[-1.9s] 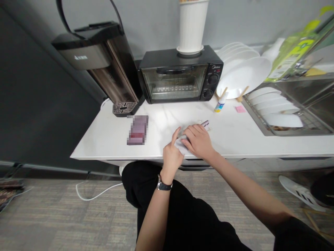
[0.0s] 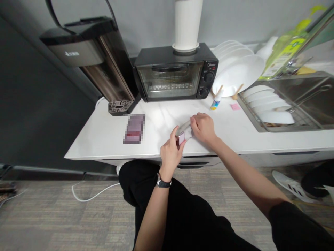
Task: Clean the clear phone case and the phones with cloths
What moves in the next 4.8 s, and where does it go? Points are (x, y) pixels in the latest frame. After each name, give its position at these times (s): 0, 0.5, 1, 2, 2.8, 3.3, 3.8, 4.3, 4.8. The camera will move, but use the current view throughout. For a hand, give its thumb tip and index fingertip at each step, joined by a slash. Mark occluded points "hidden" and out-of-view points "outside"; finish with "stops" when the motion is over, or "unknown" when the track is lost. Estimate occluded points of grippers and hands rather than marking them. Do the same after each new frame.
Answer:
light grey cleaning cloth: (188, 132) (188, 132) (181, 139) (178, 140) (193, 132) (187, 134) (188, 134) (187, 136) (185, 138)
left hand: (183, 142)/(176, 127) (183, 142)/(175, 127) (182, 142)/(176, 127) (180, 143)/(177, 132) (183, 140)/(180, 146) stops
right hand: (188, 120)/(189, 130) (186, 122)/(187, 131) (184, 126)/(184, 133) (182, 131)/(182, 135) (191, 119)/(193, 128) (187, 121)/(189, 129) (187, 123)/(188, 129) (186, 125)/(188, 131) (186, 129)/(186, 133)

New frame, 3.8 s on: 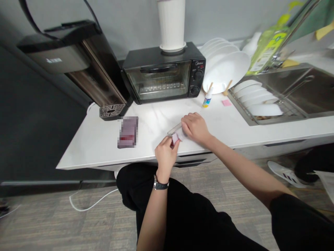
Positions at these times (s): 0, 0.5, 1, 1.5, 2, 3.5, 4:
lilac phone with black screen: (178, 136) (179, 138) (177, 140) (177, 140) (181, 139) (177, 139) (175, 123)
light grey cleaning cloth: (182, 133) (182, 135) (179, 137) (181, 137) (188, 133) (177, 135) (180, 125)
left hand: (177, 140)/(175, 145) (176, 141)/(175, 145) (175, 142)/(175, 146) (176, 142)/(176, 146) (177, 140)/(177, 146) (176, 141)/(175, 148) (176, 127)/(174, 128)
right hand: (180, 123)/(182, 128) (180, 125)/(182, 130) (179, 129)/(181, 132) (180, 128)/(181, 132) (187, 124)/(187, 130) (179, 123)/(180, 130) (187, 114)/(186, 124)

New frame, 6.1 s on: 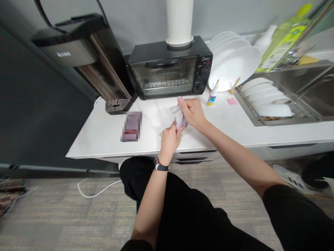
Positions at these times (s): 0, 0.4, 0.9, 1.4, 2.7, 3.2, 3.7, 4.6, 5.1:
lilac phone with black screen: (180, 123) (179, 126) (178, 126) (178, 129) hidden hidden hidden (180, 128) (189, 125)
light grey cleaning cloth: (177, 116) (176, 119) (172, 119) (170, 120) (171, 129) (174, 128) (169, 135) (184, 125) (176, 132)
left hand: (182, 127)/(177, 126) (181, 128)/(178, 129) (181, 127)/(178, 131) (179, 128)/(178, 132) (179, 130)/(178, 131) (180, 131)/(179, 133) (176, 131)/(176, 134) (181, 130)/(179, 132) (178, 134)/(179, 137)
right hand: (179, 98)/(185, 113) (171, 102)/(178, 115) (169, 102)/(179, 114) (171, 104)/(175, 116) (167, 116)/(173, 121) (169, 116)/(175, 121) (164, 121)/(171, 123) (182, 116)/(185, 124) (176, 129)/(176, 126)

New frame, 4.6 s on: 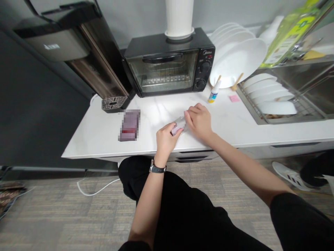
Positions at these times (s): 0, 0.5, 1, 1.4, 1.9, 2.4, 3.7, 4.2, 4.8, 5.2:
lilac phone with black screen: (180, 127) (189, 123) (187, 122) (187, 122) (184, 127) (184, 127) (187, 122) (189, 123) (189, 119) (182, 128)
light grey cleaning cloth: (184, 123) (176, 131) (173, 130) (175, 134) (180, 128) (190, 123) (174, 130) (176, 134) (167, 131) (187, 125)
left hand: (180, 129)/(178, 131) (178, 132)/(178, 136) (175, 133)/(178, 135) (176, 132)/(179, 136) (179, 131)/(179, 136) (182, 130)/(181, 135) (177, 133)/(178, 137) (176, 133)/(179, 135) (176, 133)/(178, 132) (181, 129)/(180, 134)
right hand: (182, 114)/(185, 122) (176, 128)/(175, 125) (174, 128)/(176, 129) (174, 129)/(177, 129) (177, 123)/(176, 121) (185, 117)/(184, 119) (172, 132)/(178, 128) (173, 132)/(168, 121) (164, 136)/(161, 126) (184, 115)/(181, 116)

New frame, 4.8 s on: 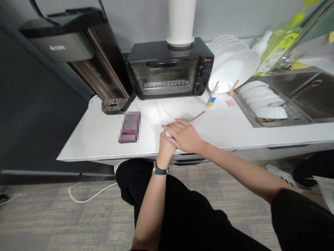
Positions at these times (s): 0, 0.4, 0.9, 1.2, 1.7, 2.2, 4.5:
lilac phone with black screen: (190, 121) (183, 130) (183, 128) (183, 128) (185, 128) (185, 126) hidden
light grey cleaning cloth: (169, 133) (189, 127) (179, 129) (189, 121) (191, 122) (193, 119) (183, 132)
left hand: (176, 135)/(179, 134) (182, 131)/(181, 136) (179, 133)/(179, 136) (183, 131)/(180, 136) stops
right hand: (167, 138)/(163, 128) (186, 117)/(182, 119) (176, 122)/(179, 126) (186, 111)/(188, 118) (185, 113)/(190, 121) (197, 100)/(196, 114) (175, 114)/(177, 121)

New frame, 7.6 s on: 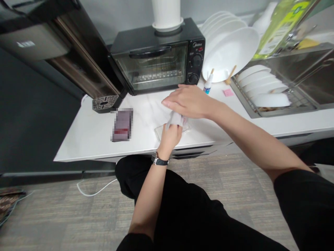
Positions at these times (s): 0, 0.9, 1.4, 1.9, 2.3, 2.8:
lilac phone with black screen: hidden hidden (193, 126) (179, 127) (180, 129) (190, 127)
light grey cleaning cloth: (176, 119) (172, 130) (196, 118) (192, 124) (193, 129) (181, 128)
right hand: (160, 111)/(164, 113) (160, 122)/(163, 118) (195, 100)/(183, 105) (194, 130)/(186, 124) (197, 140)/(192, 124) (174, 148)/(170, 131)

